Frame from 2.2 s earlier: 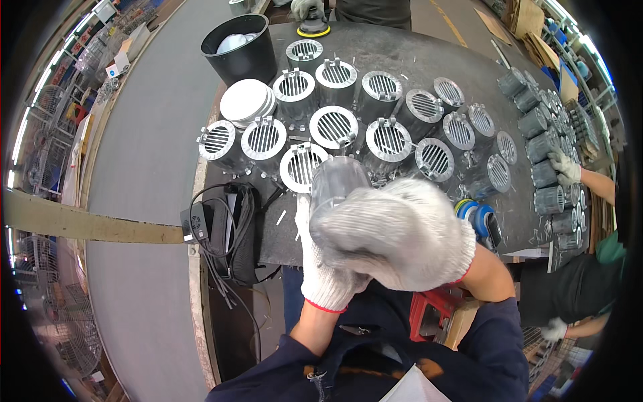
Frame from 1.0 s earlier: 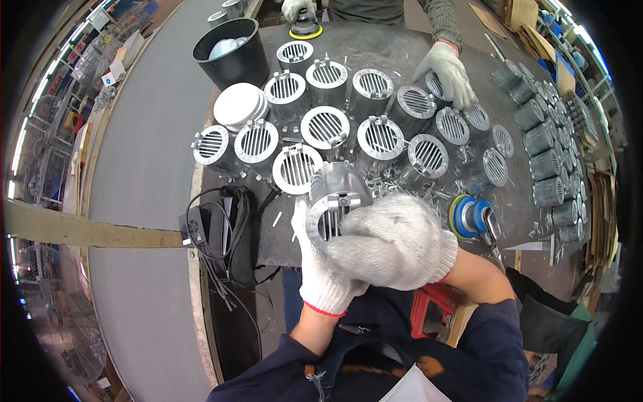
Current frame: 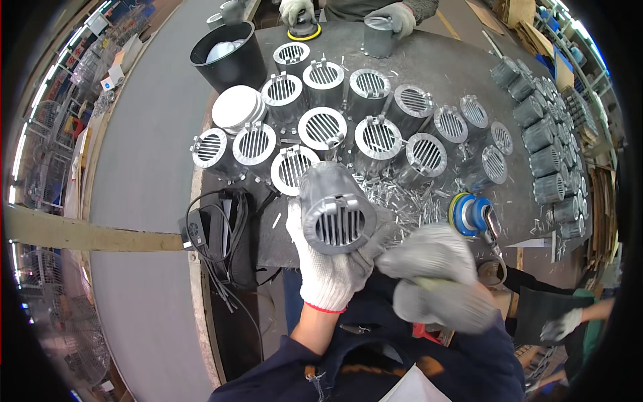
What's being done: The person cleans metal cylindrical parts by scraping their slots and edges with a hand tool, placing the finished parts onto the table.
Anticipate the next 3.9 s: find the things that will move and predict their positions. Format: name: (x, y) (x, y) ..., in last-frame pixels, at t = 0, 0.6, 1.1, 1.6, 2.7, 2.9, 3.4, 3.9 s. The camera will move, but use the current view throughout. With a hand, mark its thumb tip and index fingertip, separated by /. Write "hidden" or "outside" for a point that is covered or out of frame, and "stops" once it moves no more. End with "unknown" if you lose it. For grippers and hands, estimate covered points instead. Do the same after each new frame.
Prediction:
scraping tool with yellowish handle: (427, 284) (493, 251) (385, 216) (462, 68) hidden hidden (493, 205) (441, 204)
slotted metal cylinder: (337, 206) (336, 206) (338, 192) (413, 54) (443, 89) stops
slotted metal cylinder: hidden hidden hidden hidden (548, 216) (547, 212) (438, 160) (307, 200)
left hand: (289, 210)/(328, 198) (283, 213)/(344, 193) (308, 207)/(341, 180) (374, 232)/(386, 214) (359, 226)/(370, 220) (344, 225)/(358, 216) (370, 195)/(387, 171) (258, 209)/(329, 180)
right hand: (392, 298)/(384, 263) (502, 238)/(561, 210) (352, 251)/(368, 166) (427, 74)/(451, 36) (550, 210)/(568, 211) (551, 207)/(569, 205) (442, 216)/(497, 148) (418, 218)/(418, 187)

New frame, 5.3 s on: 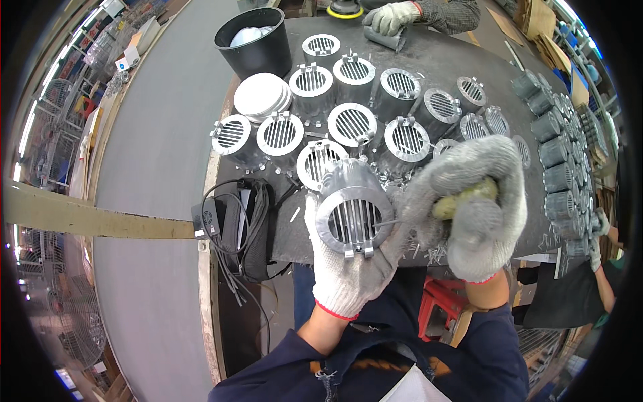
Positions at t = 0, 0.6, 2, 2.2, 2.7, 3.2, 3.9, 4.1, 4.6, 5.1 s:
scraping tool with yellowish handle: (447, 207) (393, 240) (490, 243) (507, 240) hidden hidden (456, 238) (454, 243) (421, 252) (450, 239)
slotted metal cylinder: (354, 206) (347, 204) (360, 201) (365, 202) (350, 200) (350, 208) (342, 200) (338, 200) (336, 199) (335, 193)
left hand: (303, 210)/(363, 188) (316, 219)/(350, 195) (303, 207)/(382, 189) (304, 203)/(391, 180) (308, 208)/(358, 184) (282, 212)/(323, 177) (301, 201)/(351, 176) (302, 201)/(348, 177) (326, 212)/(351, 188) (295, 203)/(333, 190)
right hand: (469, 216)/(449, 139) (358, 286)/(350, 228) (533, 251)/(526, 182) (554, 243)/(551, 187) (397, 267)/(415, 198) (423, 206)/(389, 171) (467, 198)/(451, 195) (464, 206)/(461, 191) (380, 252)/(371, 228) (382, 266)/(358, 244)

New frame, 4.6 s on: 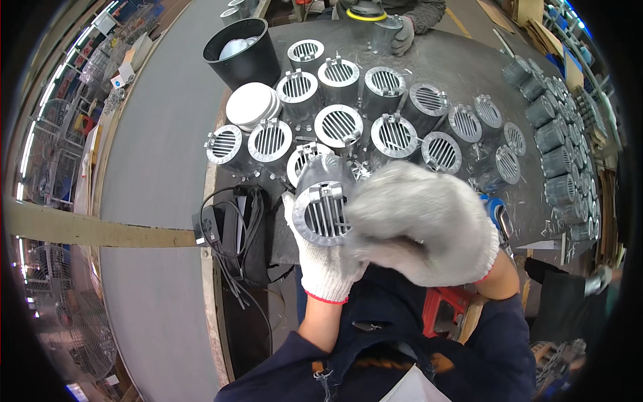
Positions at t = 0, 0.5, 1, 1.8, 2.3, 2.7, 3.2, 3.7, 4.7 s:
scraping tool with yellowish handle: (402, 244) (434, 230) (459, 217) (432, 231) (435, 222) (439, 213) (443, 198) (462, 229) (487, 276)
slotted metal cylinder: (325, 199) (325, 194) (336, 200) (342, 206) (336, 191) (333, 181) (337, 206) (333, 196) (328, 205)
left hand: (316, 212)/(341, 188) (288, 206)/(323, 191) (279, 210)/(345, 179) (298, 220)/(339, 191) (369, 244)/(361, 205) (382, 257)/(362, 220) (332, 234)/(351, 203) (309, 219)/(355, 196) (279, 214)/(323, 177)
right hand: (362, 247)/(349, 223) (369, 261)/(342, 240) (445, 222)/(463, 173) (403, 267)/(395, 212) (330, 243)/(298, 201) (350, 256)/(305, 221) (399, 228)/(392, 158) (357, 267)/(335, 222) (526, 372)/(498, 383)

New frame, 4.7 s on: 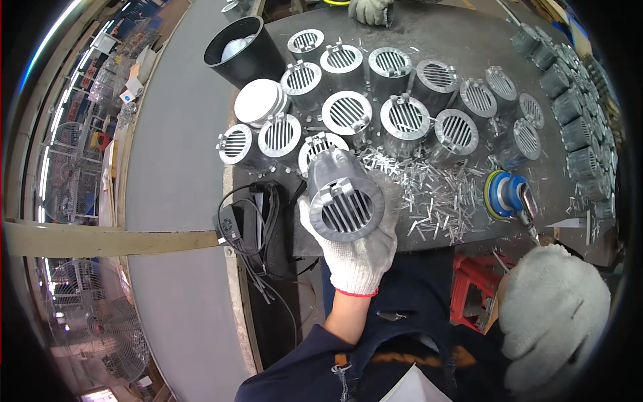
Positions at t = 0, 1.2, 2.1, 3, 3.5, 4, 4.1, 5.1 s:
scraping tool with yellowish handle: (505, 267) (480, 190) (395, 183) (467, 34) hidden hidden hidden hidden
slotted metal cylinder: (343, 195) (345, 195) (331, 166) (374, 37) stops
slotted metal cylinder: hidden hidden hidden hidden (574, 167) (576, 165) (576, 168) (361, 191)
left hand: (293, 208)/(334, 167) (391, 210)/(371, 176) (328, 195)/(365, 164) (414, 208)/(410, 196) (415, 210)/(411, 197) (426, 204)/(422, 192) (426, 203)/(424, 192) (302, 219)/(370, 170)
right hand: (540, 377)/(509, 388) (443, 221)/(451, 167) (365, 202)/(357, 108) (459, 37)/(467, 22) (579, 151)/(596, 148) (575, 169)/(596, 156) (574, 171)/(596, 159) (466, 166)/(461, 174)

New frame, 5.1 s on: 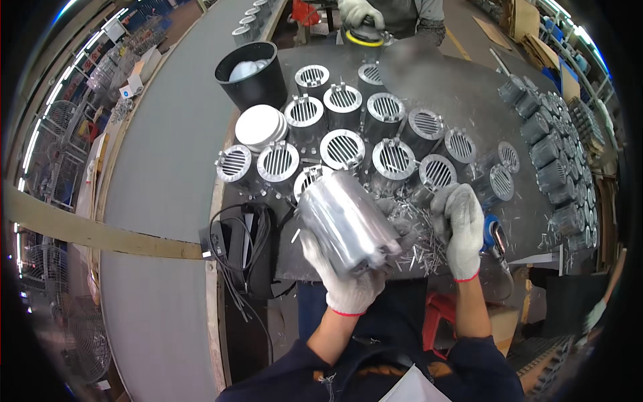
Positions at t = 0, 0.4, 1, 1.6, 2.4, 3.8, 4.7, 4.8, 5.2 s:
scraping tool with yellowish handle: hidden (426, 231) (468, 201) (400, 192) (446, 204) hidden (483, 232) (494, 225) (484, 219)
left hand: (296, 240)/(360, 202) (317, 226)/(373, 208) (384, 247)/(366, 214) (336, 238)/(355, 211) (315, 235)/(360, 212) (318, 233)/(355, 217) (406, 242)/(377, 209) (406, 244)/(379, 210) (396, 237)/(374, 205)
right hand: (444, 204)/(439, 211) (413, 230)/(421, 217) (444, 216)/(441, 172) (357, 216)/(364, 178) (382, 249)/(381, 167) (387, 291)/(375, 247) (503, 233)/(538, 205) (498, 226)/(543, 196) (472, 211)/(505, 170)

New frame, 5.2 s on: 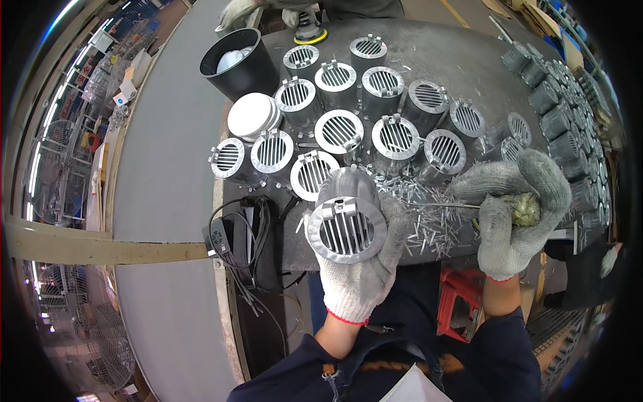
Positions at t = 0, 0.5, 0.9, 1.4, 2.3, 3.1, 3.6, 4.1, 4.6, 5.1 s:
scraping tool with yellowish handle: (497, 208) (447, 221) (418, 228) (480, 198) (472, 224) hidden hidden hidden (431, 232) hidden
slotted metal cylinder: (347, 215) (348, 207) (361, 186) (347, 212) (344, 216) (346, 211) (347, 205) (350, 206) (354, 218) (355, 211)
left hand: (401, 225)/(375, 192) (338, 217)/(357, 193) (283, 213)/(321, 177) (291, 206)/(338, 180) (298, 208)/(350, 187) (313, 218)/(327, 194) (308, 211)/(341, 198) (305, 212)/(343, 199) (298, 210)/(355, 198) (301, 214)/(352, 198)
right hand: (484, 198)/(521, 151) (390, 243)/(393, 205) (388, 236)/(399, 192) (470, 199)/(463, 175) (480, 209)/(500, 167) (367, 293)/(350, 267) (376, 298)/(342, 253) (376, 288)/(341, 274) (464, 265)/(488, 228) (457, 242)/(485, 205)

